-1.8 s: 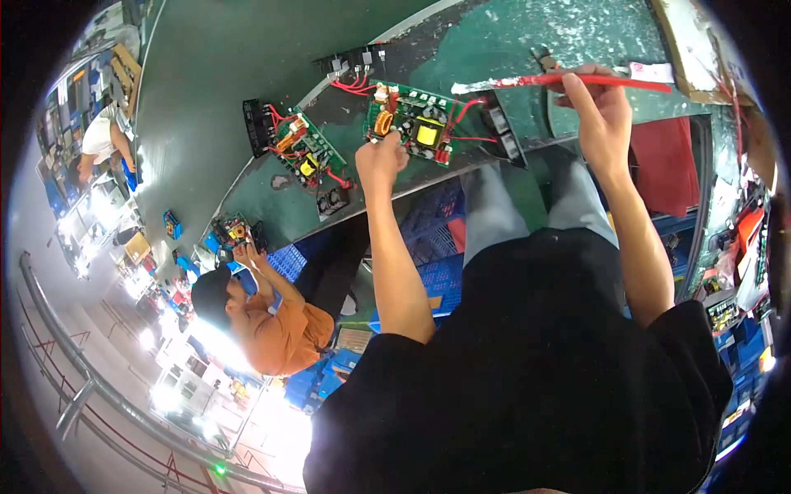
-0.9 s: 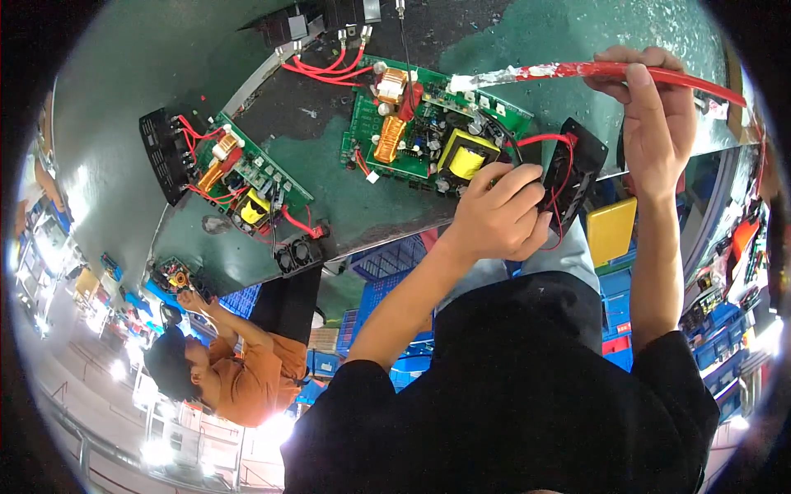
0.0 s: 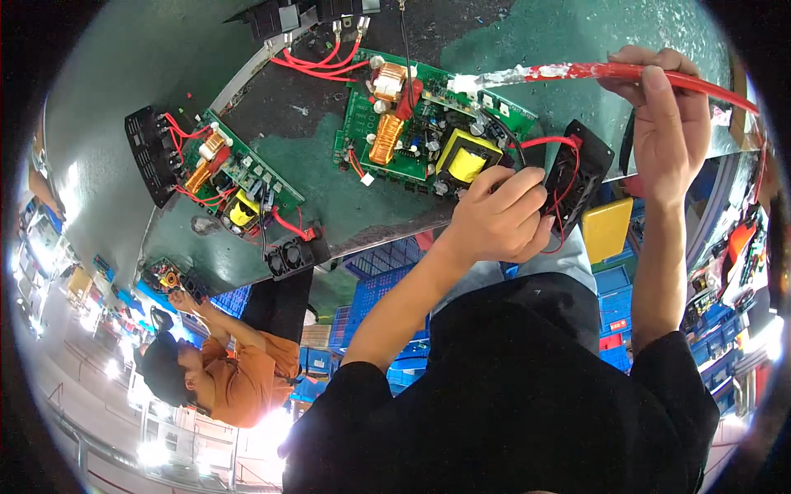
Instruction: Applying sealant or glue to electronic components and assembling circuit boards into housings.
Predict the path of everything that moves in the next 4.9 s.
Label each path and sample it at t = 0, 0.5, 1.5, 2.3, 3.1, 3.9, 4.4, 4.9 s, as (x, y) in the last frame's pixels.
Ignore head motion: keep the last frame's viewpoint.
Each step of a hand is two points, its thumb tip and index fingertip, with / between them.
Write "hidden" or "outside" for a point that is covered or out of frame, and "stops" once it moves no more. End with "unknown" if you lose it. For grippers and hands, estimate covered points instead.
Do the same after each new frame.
red-handled brush: (606, 70) (617, 83) (623, 88) (629, 94) (622, 92) (630, 105) stops
right hand: (663, 78)/(652, 55) (671, 90)/(662, 65) (676, 92)/(667, 67) (682, 99)/(673, 74) (683, 100)/(672, 73) (685, 110)/(676, 89) (690, 111)/(680, 88) (690, 115)/(680, 92)

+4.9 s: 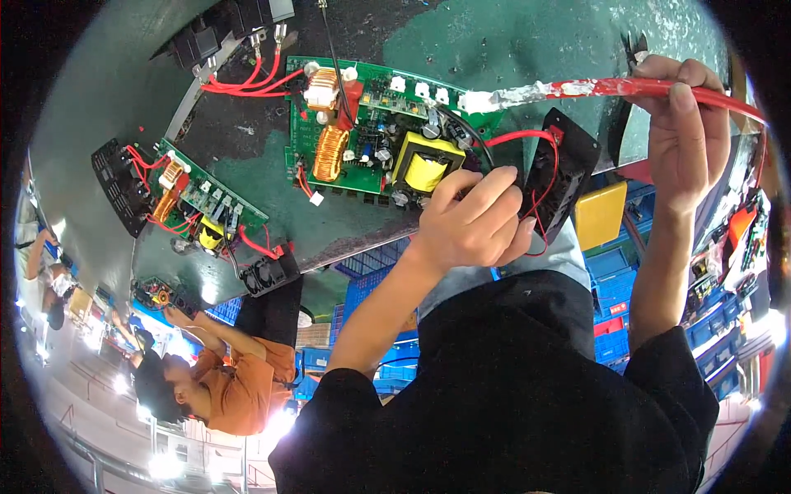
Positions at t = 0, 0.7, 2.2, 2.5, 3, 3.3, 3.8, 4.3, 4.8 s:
green circuit board with black end panels: (387, 132) (388, 132) (340, 104) (371, 93) (388, 93) (391, 115) (366, 159) (373, 244) (242, 362)
right hand: (687, 96)/(675, 69) (756, 169)/(753, 155) (708, 69)/(698, 66) outside outside outside (193, 95)/outside (142, 311)/(63, 157) (148, 438)/(110, 378)

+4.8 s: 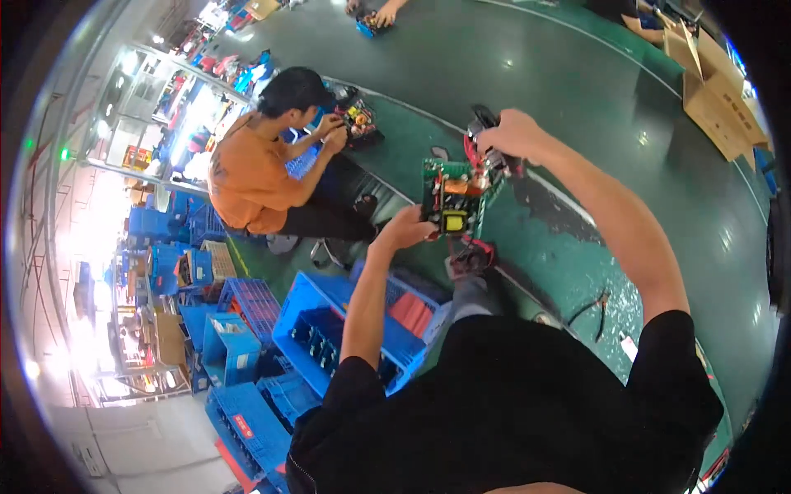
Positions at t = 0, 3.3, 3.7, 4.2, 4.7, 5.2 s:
green circuit board with black end panels: (455, 198) (412, 167) (405, 160) stops
green circuit board with black end panels: (478, 177) (478, 177) (478, 177) (483, 187) (503, 198) (496, 189)
left hand: (435, 227)/(432, 226) (420, 187)/(392, 171) (445, 186)/(436, 174) (454, 196)/(451, 199) (482, 231)/(480, 238) (454, 225)/(449, 233)

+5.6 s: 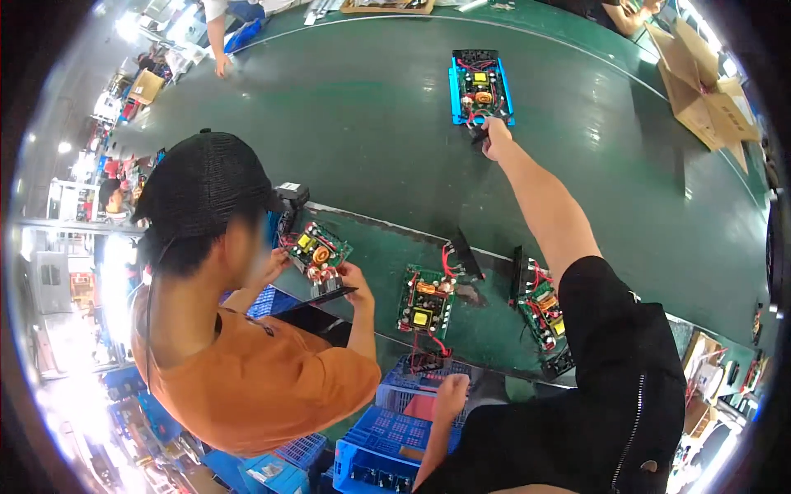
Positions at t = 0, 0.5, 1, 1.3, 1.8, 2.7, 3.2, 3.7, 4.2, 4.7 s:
blue aluminium housing with circuit board: (480, 90) (580, 159) (695, 389) (710, 383) (692, 358) (618, 316) (610, 309) (577, 290) (560, 288) (480, 288)
left hand: (475, 372)/(474, 373) (496, 350)/(494, 351) (613, 243)/(641, 255) (657, 252)/(653, 254) (695, 323)/(677, 286) (585, 287)/(578, 283) (617, 354)/(605, 344) (595, 355)/(588, 350) (587, 344)/(583, 341) (565, 348)/(557, 339)
right hand: (501, 115)/(507, 119) (591, 122)/(599, 130) (695, 238)/(700, 240) (706, 316)/(708, 313) (656, 367)/(661, 360) (630, 365)/(623, 363) (610, 390)/(631, 371) (602, 373)/(605, 371) (607, 368)/(612, 366) (616, 382)/(620, 376)

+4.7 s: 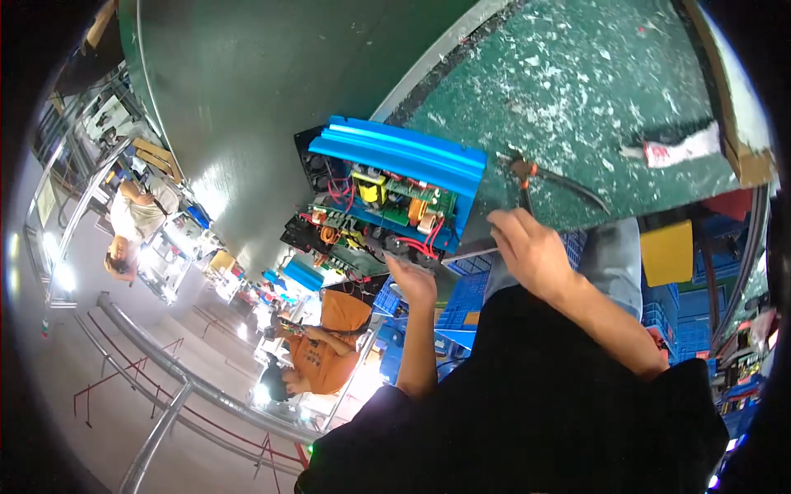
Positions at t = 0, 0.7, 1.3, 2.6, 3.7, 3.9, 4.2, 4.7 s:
blue aluminium housing with circuit board: (398, 179) (392, 218) (394, 222) (425, 132) (405, 165) (403, 171) (400, 178) (408, 179)
left hand: (389, 252)/(397, 233) (388, 258)/(396, 241) (390, 268)/(401, 252) (464, 256)/(458, 245) (418, 198)/(413, 188) (409, 201)/(405, 190) (406, 201)/(404, 190) (421, 194)/(424, 194)
right hand: (506, 235)/(503, 224) (513, 233)/(503, 220) (510, 236)/(504, 223) (559, 152)/(567, 131) (504, 181)/(498, 171) (508, 184)/(497, 177) (488, 217)/(499, 174) (520, 217)/(530, 183)

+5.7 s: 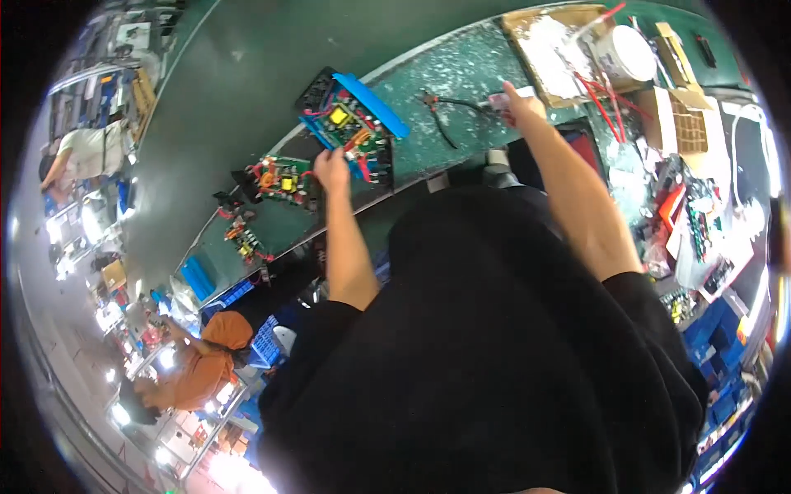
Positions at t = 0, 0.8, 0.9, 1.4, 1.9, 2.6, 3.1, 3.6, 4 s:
blue aluminium housing with circuit board: (352, 123) (376, 118) (378, 118) (381, 121) (364, 111) (366, 109) (364, 110) stops
white and red glue tube: (510, 98) (515, 99) (511, 97) (474, 76) (402, 43) (363, 63) (355, 72) stops
left hand: (350, 140)/(348, 141) (416, 179)/(410, 167) (415, 183)/(410, 175) (421, 180)/(411, 172) (374, 110)/(367, 96) (365, 108)/(356, 104) (359, 101)/(353, 105) (356, 101)/(350, 104) (355, 95)/(348, 100)
right hand: (518, 85)/(519, 106) (530, 84)/(522, 92) (530, 84)/(519, 92) (486, 77)/(483, 78) (416, 50)/(418, 44) (377, 72)/(382, 65) (371, 86)/(368, 80) stops

